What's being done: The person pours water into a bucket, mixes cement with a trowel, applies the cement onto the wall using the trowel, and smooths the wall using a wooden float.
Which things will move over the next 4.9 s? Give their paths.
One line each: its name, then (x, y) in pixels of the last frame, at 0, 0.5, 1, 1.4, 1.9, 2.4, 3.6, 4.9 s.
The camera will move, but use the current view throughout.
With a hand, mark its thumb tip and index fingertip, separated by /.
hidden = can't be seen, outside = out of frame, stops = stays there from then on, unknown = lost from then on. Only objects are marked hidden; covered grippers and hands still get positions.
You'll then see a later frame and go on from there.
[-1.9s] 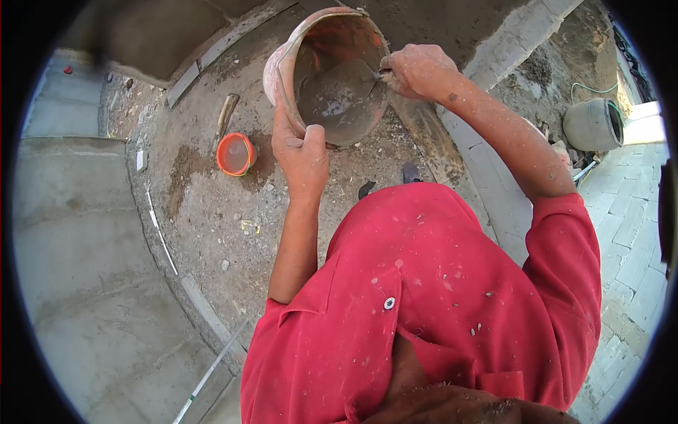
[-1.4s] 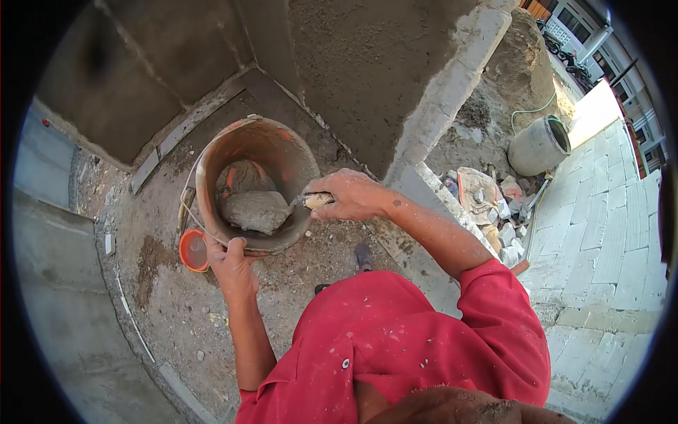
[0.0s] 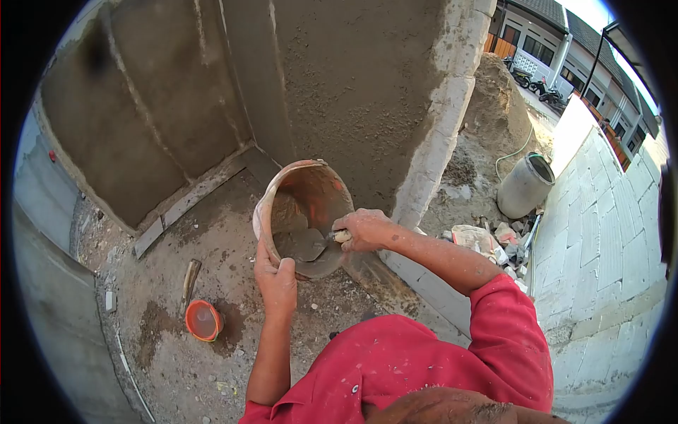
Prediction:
cement-stained bucket: (303, 218) (284, 206) (289, 226) (289, 240) (278, 248) (282, 247) (270, 285) (287, 238)
metal trowel: (318, 243) (371, 170) (343, 199) (280, 224) (265, 237) (291, 243) (320, 281) (301, 240)
left hand: (287, 264)/(272, 228) (269, 247)/(256, 223) (278, 261)/(264, 238) (280, 278)/(266, 250) (276, 286)/(260, 261) (281, 285)/(255, 260) (270, 315)/(251, 305) (268, 275)/(256, 250)
right hand: (347, 247)/(340, 235) (399, 168)/(403, 176) (378, 199)/(365, 179) (320, 227)/(314, 219) (308, 243)/(293, 231) (333, 249)/(319, 237) (348, 282)/(342, 277) (330, 236)/(322, 233)

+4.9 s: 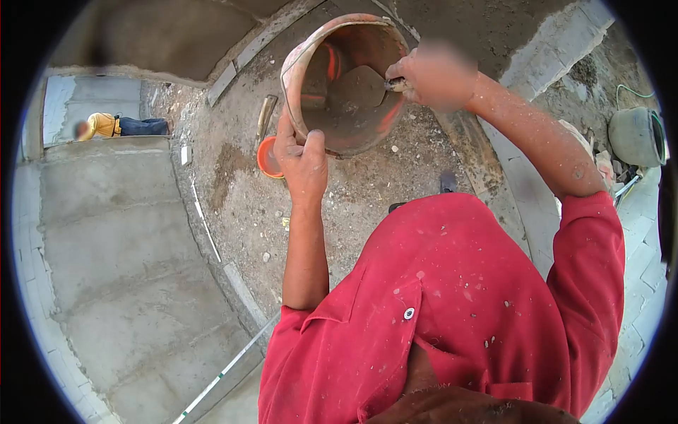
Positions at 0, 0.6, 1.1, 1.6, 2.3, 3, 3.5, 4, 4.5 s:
cement-stained bucket: (346, 85) (352, 107) (327, 173) (302, 205) (273, 220) (261, 226) (296, 197) (333, 181) (312, 181)
metal trowel: (371, 86) (381, 132) hidden (369, 155) (292, 216) (272, 218) (307, 191) (346, 178) (322, 186)
left hand: (314, 136)/(299, 101) (337, 144)/(321, 124) (319, 201)/(310, 194) (291, 234)/(290, 228) (268, 247)/(266, 243) (254, 245)/(253, 245) (271, 207)/(270, 206) (308, 187)/(309, 182) (297, 177)/(292, 185)
right hand: (414, 88)/(403, 80) (436, 135)/(429, 124) (615, 53)/(599, 34) (380, 167)/(381, 151) (333, 121)/(345, 132) (411, 84)/(418, 77) (261, 92)/(265, 89) (265, 115)/(261, 113) (259, 106)/(262, 102)

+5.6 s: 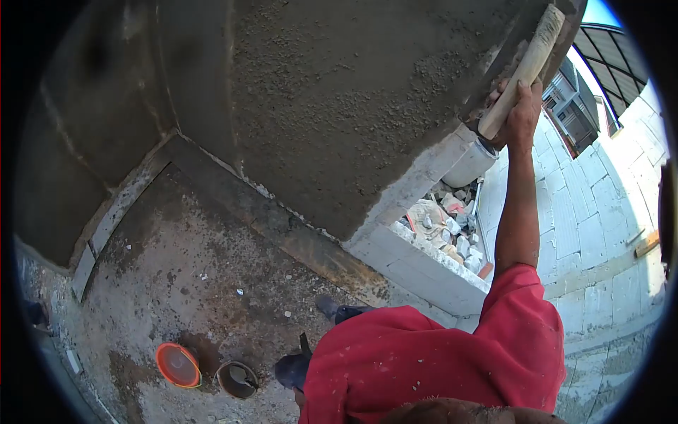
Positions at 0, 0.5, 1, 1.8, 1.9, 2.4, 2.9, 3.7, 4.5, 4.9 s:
long wooden float: (527, 66) (522, 43) (510, 56) (476, 78) (454, 95) (423, 116) (401, 96) (413, 125) (346, 146) (435, 128)
left hand: (303, 372)/(293, 375) (328, 353)/(314, 358) (332, 349)/(317, 355) (333, 367)/(325, 370) (327, 369)/(321, 372) (301, 377)/(302, 380) (319, 364)/(312, 366) (322, 351)/(312, 358) (317, 346)/(310, 355) (321, 343)/(315, 353)
right hand: (523, 81)/(515, 74) (525, 35)/(517, 32) (510, 53)/(504, 57) (459, 97)/(458, 100) (439, 131)/(444, 129) (412, 156)/(421, 152) (400, 144)/(404, 134) (410, 154)/(410, 153) (359, 173)/(368, 166) (434, 147)/(432, 146)

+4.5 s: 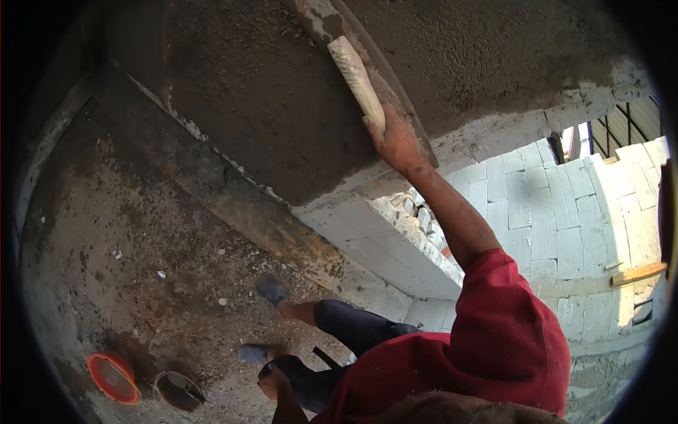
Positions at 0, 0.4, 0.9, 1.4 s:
long wooden float: (355, 66) (537, 95) (358, 75) (380, 158)
right hand: (369, 118)/(382, 110) (527, 121)/(512, 115) (361, 122)/(378, 114) (397, 200)/(408, 189)

